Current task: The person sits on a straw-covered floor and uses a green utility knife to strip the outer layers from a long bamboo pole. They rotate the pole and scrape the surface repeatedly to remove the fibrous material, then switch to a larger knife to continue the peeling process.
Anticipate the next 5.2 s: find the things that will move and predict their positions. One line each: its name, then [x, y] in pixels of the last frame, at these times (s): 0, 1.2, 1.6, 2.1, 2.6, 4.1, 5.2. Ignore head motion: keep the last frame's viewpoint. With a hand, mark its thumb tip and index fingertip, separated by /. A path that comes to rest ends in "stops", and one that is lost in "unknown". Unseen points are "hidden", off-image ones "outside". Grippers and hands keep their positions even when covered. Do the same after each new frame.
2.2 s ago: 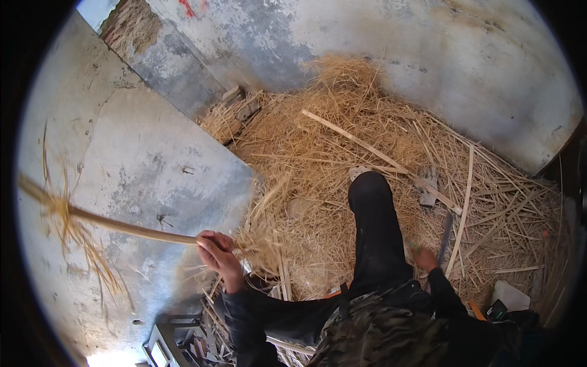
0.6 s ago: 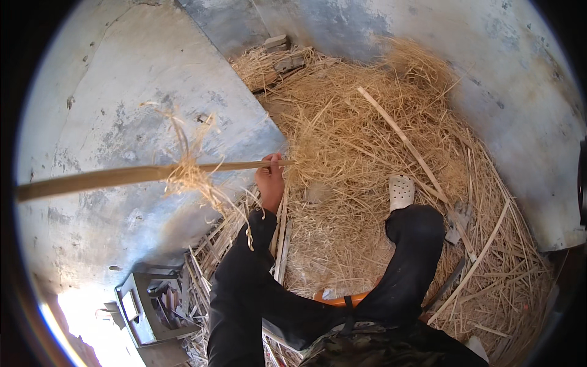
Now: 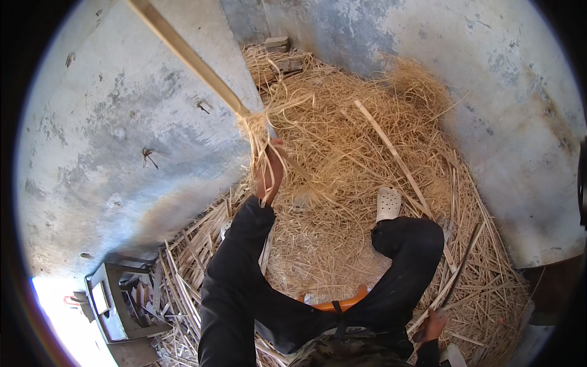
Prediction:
long bamboo strip: [252, 124] [249, 136] [255, 144] [273, 142] [270, 139] [265, 129] [248, 145]
long-bladed machete knife: [456, 277] [322, 226] [327, 235] [325, 237] [327, 214] [313, 208] [305, 209]
left hand: [271, 144]/[279, 142] [271, 160]/[271, 154] [277, 164]/[275, 158] [284, 167]/[282, 159] [283, 173]/[280, 164] [279, 146]/[270, 141] [268, 160]/[267, 157]
right hand: [431, 306]/[432, 312] [323, 257]/[325, 259] [328, 257]/[329, 258] [325, 257]/[328, 257] [327, 251]/[328, 251] [311, 251]/[313, 252] [308, 243]/[311, 242]

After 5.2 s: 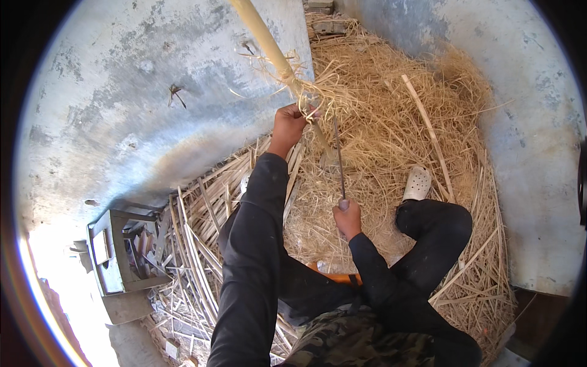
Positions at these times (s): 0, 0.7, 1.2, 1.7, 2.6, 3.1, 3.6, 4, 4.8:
long bamboo strip: [298, 95] [318, 89] [320, 89] [303, 90] [308, 93] [296, 92] [297, 88] [290, 91] [288, 90]
long-bladed machete knife: [341, 172] [345, 183] [347, 185] [349, 199] [350, 200] [338, 184] [333, 182] [325, 192] [334, 195]
left hand: [317, 114]/[316, 111] [329, 113]/[330, 108] [332, 113]/[332, 108] [320, 110]/[322, 107] [299, 99]/[310, 98] [295, 103]/[306, 105] [290, 105]/[301, 109] stops
right hand: [338, 209]/[340, 208] [338, 211]/[339, 213] [341, 212]/[343, 215] [343, 218]/[343, 218] [343, 220]/[344, 219] [330, 215]/[333, 217] [324, 214]/[327, 215] [321, 215]/[320, 215] [327, 219]/[327, 221]

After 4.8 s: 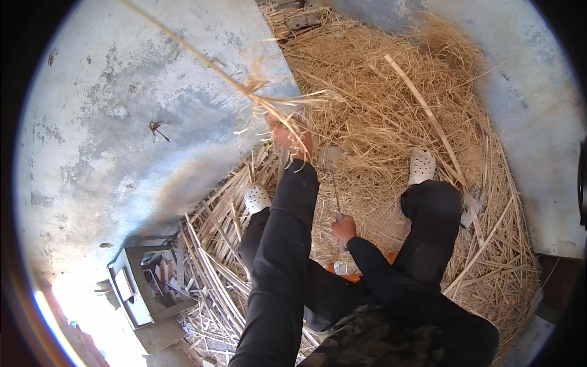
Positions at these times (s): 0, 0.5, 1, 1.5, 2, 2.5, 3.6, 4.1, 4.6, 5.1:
long bamboo strip: [261, 103] [306, 78] [277, 86] [266, 97] [268, 93] [256, 100] [236, 107] [244, 104] stops
long-bladed machete knife: [337, 195] [339, 183] [327, 174] [338, 184] [350, 200] [325, 183] [313, 178] [333, 197] [338, 193] [332, 190]
left hand: [265, 117]/[278, 122] [295, 70]/[309, 78] [262, 79]/[286, 88] [249, 93]/[274, 96] [250, 93]/[270, 95] [240, 96]/[248, 90] [223, 101]/[247, 97] [231, 96]/[243, 111] [240, 92]/[249, 110] [228, 99]/[247, 102]
right hand: [334, 221]/[334, 222] [336, 214]/[339, 217] [332, 209]/[335, 208] [336, 216]/[339, 218] [346, 221]/[348, 220] [324, 216]/[327, 217] [319, 212]/[320, 208] [329, 215]/[331, 216] [331, 219]/[334, 221] [327, 217]/[329, 220]

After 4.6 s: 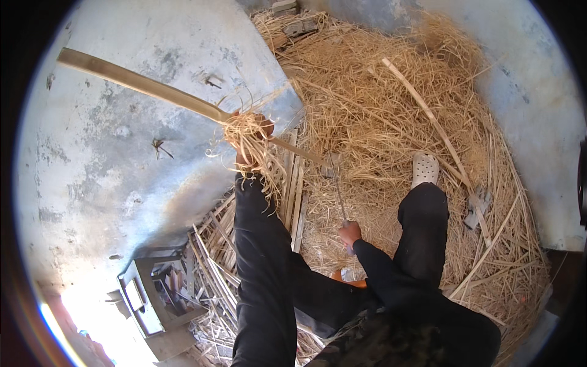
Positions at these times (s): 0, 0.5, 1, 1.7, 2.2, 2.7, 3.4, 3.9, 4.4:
long bamboo strip: [237, 124] [235, 119] [230, 120] [227, 139] [222, 131] [216, 140] [243, 124] [231, 128] [227, 130]
long-bladed machete knife: [340, 200] [334, 197] [337, 205] [311, 202] [304, 193] [306, 202] [314, 169] [322, 190] [323, 195]
left hand: [234, 110]/[244, 128] [223, 118]/[242, 119] [217, 122]/[236, 114] [229, 131]/[239, 116] [238, 126]/[243, 114] [210, 153]/[205, 145] [242, 122]/[251, 117] [230, 125]/[242, 122] [221, 124]/[233, 125]
right hand: [335, 226]/[338, 227] [330, 225]/[333, 227] [337, 235]/[338, 238] [314, 231]/[319, 231] [319, 229]/[321, 230] [311, 231]/[312, 229] [327, 218]/[332, 219] [331, 222]/[334, 221] [333, 228]/[334, 227]

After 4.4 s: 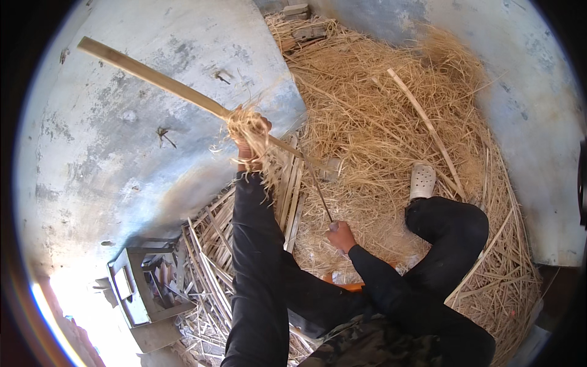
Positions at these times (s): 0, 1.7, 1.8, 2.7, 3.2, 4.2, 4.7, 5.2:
long bamboo strip: [237, 121] [234, 117] [233, 118] [233, 114] [253, 102] [250, 116] [255, 111] [251, 114]
long-bladed machete knife: [322, 197] [315, 201] [309, 198] [314, 202] [323, 212] [337, 206] [340, 198] [327, 193]
left hand: [231, 115]/[243, 117] [230, 111]/[235, 108] [229, 112]/[233, 109] [274, 137]/[272, 134] [259, 102]/[264, 101] [247, 116]/[253, 113] [247, 118]/[258, 111] [234, 117]/[259, 117]
right hand: [329, 230]/[330, 229] [309, 226]/[314, 227] [310, 226]/[313, 226] [312, 225]/[315, 227] [315, 234]/[316, 234] [334, 232]/[337, 236] [337, 225]/[336, 228] [324, 217]/[327, 221]

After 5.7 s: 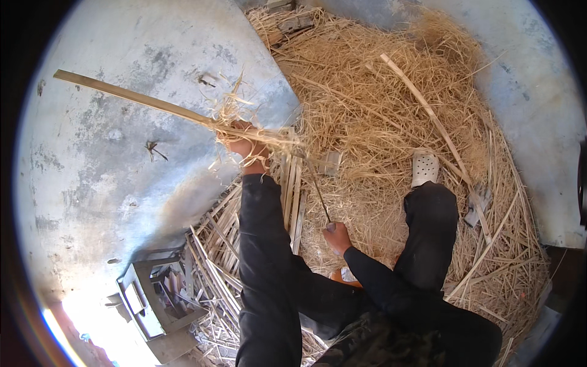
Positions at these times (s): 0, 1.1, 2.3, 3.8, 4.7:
long bamboo strip: [225, 128] [253, 222] [466, 184] [247, 49] [245, 44]
long-bladed machete knife: [321, 197] [415, 153] hidden [350, 180] [335, 179]
left hand: [212, 130]/[234, 119] [204, 228]/[230, 237] [396, 240]/[396, 214] outside/[238, 33] outside/[242, 40]
right hand: [327, 228]/[330, 230] [361, 218]/[357, 223] [456, 241]/[455, 216] [356, 248]/[358, 242] [346, 233]/[348, 231]

